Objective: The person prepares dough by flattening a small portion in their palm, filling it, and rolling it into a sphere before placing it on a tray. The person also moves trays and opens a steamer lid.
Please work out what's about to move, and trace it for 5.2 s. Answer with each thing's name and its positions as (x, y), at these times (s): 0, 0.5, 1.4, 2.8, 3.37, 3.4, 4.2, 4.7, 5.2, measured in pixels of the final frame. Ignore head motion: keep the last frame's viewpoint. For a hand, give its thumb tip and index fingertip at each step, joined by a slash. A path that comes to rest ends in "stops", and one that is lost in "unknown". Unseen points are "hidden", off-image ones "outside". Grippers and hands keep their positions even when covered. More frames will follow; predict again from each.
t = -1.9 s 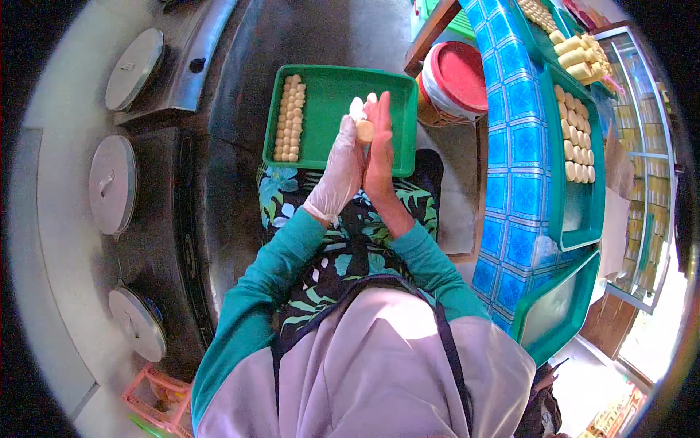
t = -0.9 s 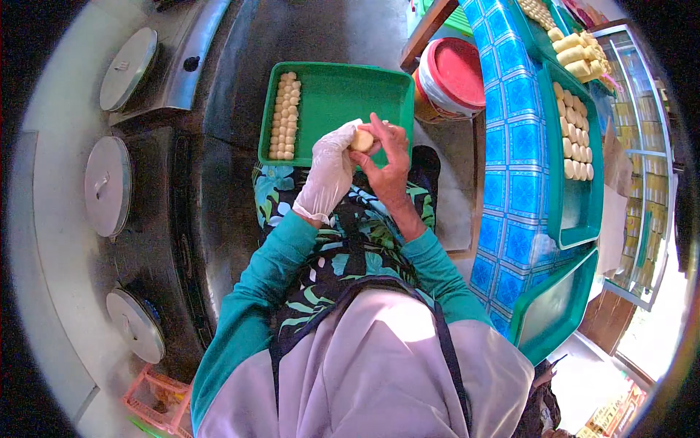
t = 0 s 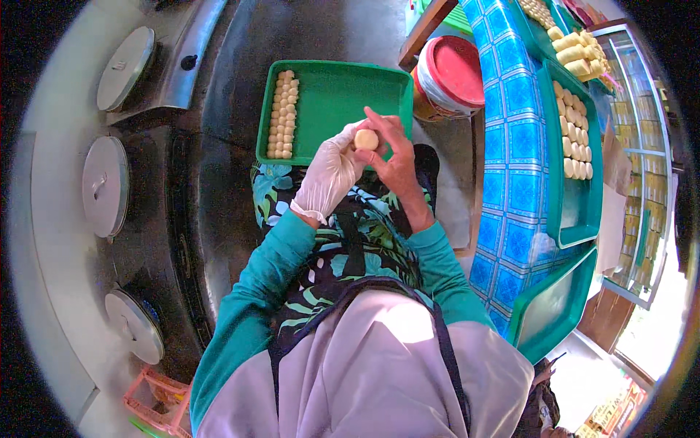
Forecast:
round dough piece: (366, 140) (370, 142) (378, 140) (367, 147) (408, 174) (409, 176) (571, 188) (556, 180) (542, 172)
left hand: (348, 123)/(369, 120) (356, 127)/(374, 125) (362, 135)/(376, 130) (375, 149)/(372, 133) (399, 160)/(399, 143) (399, 158)/(400, 142) (294, 166)/(304, 165) (281, 158)/(282, 159) (294, 146)/(298, 140)
right hand: (358, 153)/(370, 111) (358, 153)/(385, 104) (397, 143)/(409, 109) (383, 151)/(387, 137) (415, 175)/(430, 148) (421, 180)/(435, 151) (565, 186)/(576, 171) (554, 219)/(565, 198) (360, 145)/(350, 153)

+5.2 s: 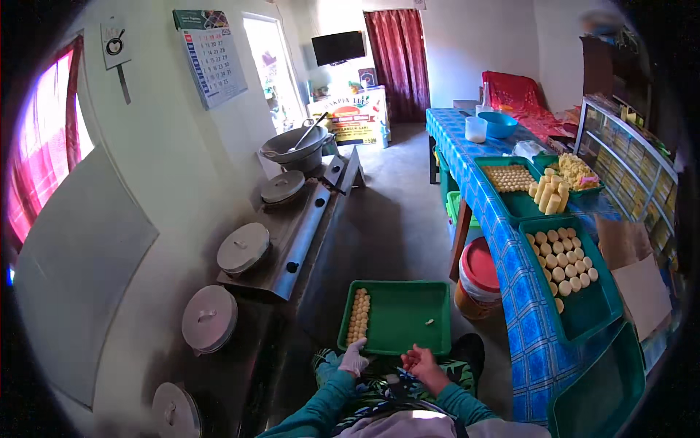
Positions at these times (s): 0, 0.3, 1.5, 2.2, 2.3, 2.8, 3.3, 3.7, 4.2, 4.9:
green tray with a few rows of filling balls: (396, 318) (392, 324) (418, 281) (420, 285) (425, 285) (447, 279) stops
round metal pan lid: (208, 318) (208, 318) (208, 318) (208, 318) (208, 318) (208, 318) (222, 310) (239, 242) (223, 310) (226, 307)
round metal pan lid: (175, 413) (175, 413) (175, 413) (175, 413) (175, 413) (175, 413) (175, 413) (175, 413) (175, 413) (180, 394)
left hand: (365, 346)/(368, 343) (366, 356)/(368, 350) (325, 347)/(344, 343) (334, 346)/(353, 345) (334, 343)/(352, 344) (305, 362)/(326, 358) (242, 428)/(255, 417) outside outside outside
right hand: (416, 345)/(408, 352) (411, 349)/(404, 353) (456, 330)/(446, 329) (441, 307)/(436, 311) (446, 305)/(441, 309) (385, 352)/(386, 358) (229, 311)/(231, 306) (245, 245)/(250, 238) (227, 313)/(230, 307) (191, 394)/(188, 390)

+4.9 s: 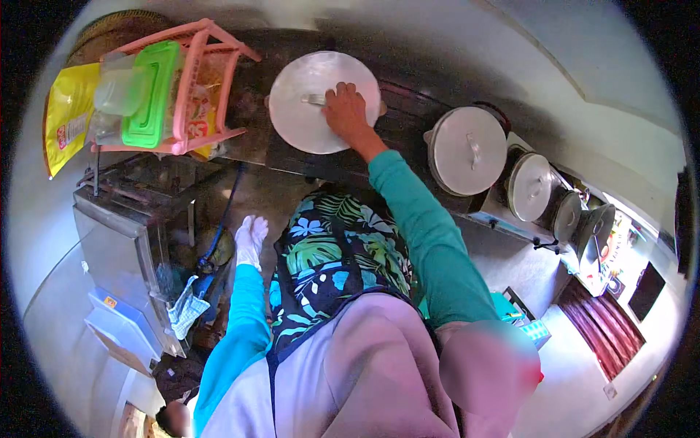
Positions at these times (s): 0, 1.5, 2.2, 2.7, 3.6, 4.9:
green tray with a few rows of filling balls: (431, 303) (431, 303) (431, 303) (431, 303) (429, 307) (309, 402)
round metal pan lid: (324, 102) (318, 103) (368, 157) hidden hidden hidden
left hand: (247, 217)/(254, 216) (255, 174)/(288, 166) (441, 257)/(442, 239) (453, 291)/(445, 276) (456, 295)/(451, 282) (461, 301)/(450, 287)
right hand: (330, 105)/(334, 95) (328, 117)/(339, 103) (432, 281)/(433, 272) (322, 310)/(319, 310) (415, 318)/(408, 311) (302, 394)/(301, 392)

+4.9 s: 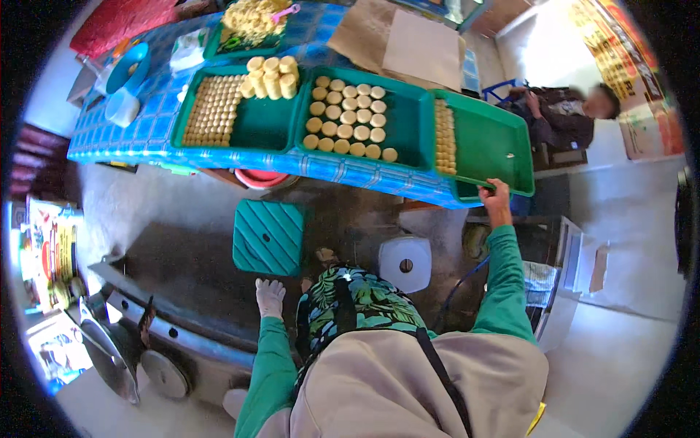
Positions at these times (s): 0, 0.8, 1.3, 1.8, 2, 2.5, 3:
black smartphone: hidden hidden (472, 94) (471, 107) (489, 81) (296, 137) (223, 260)
left hand: (257, 282)/(269, 281) (275, 305)/(279, 308) (244, 317)/(245, 325) (270, 240)/(272, 247) (279, 174)/(286, 187) (292, 162)/(241, 129) (217, 307)/(167, 285)
right hand: (488, 180)/(486, 181) (492, 161)/(493, 157) (486, 90)/(486, 92) (482, 98)/(485, 102) (499, 75)/(499, 74) (313, 106)/(303, 106) (231, 231)/(221, 230)

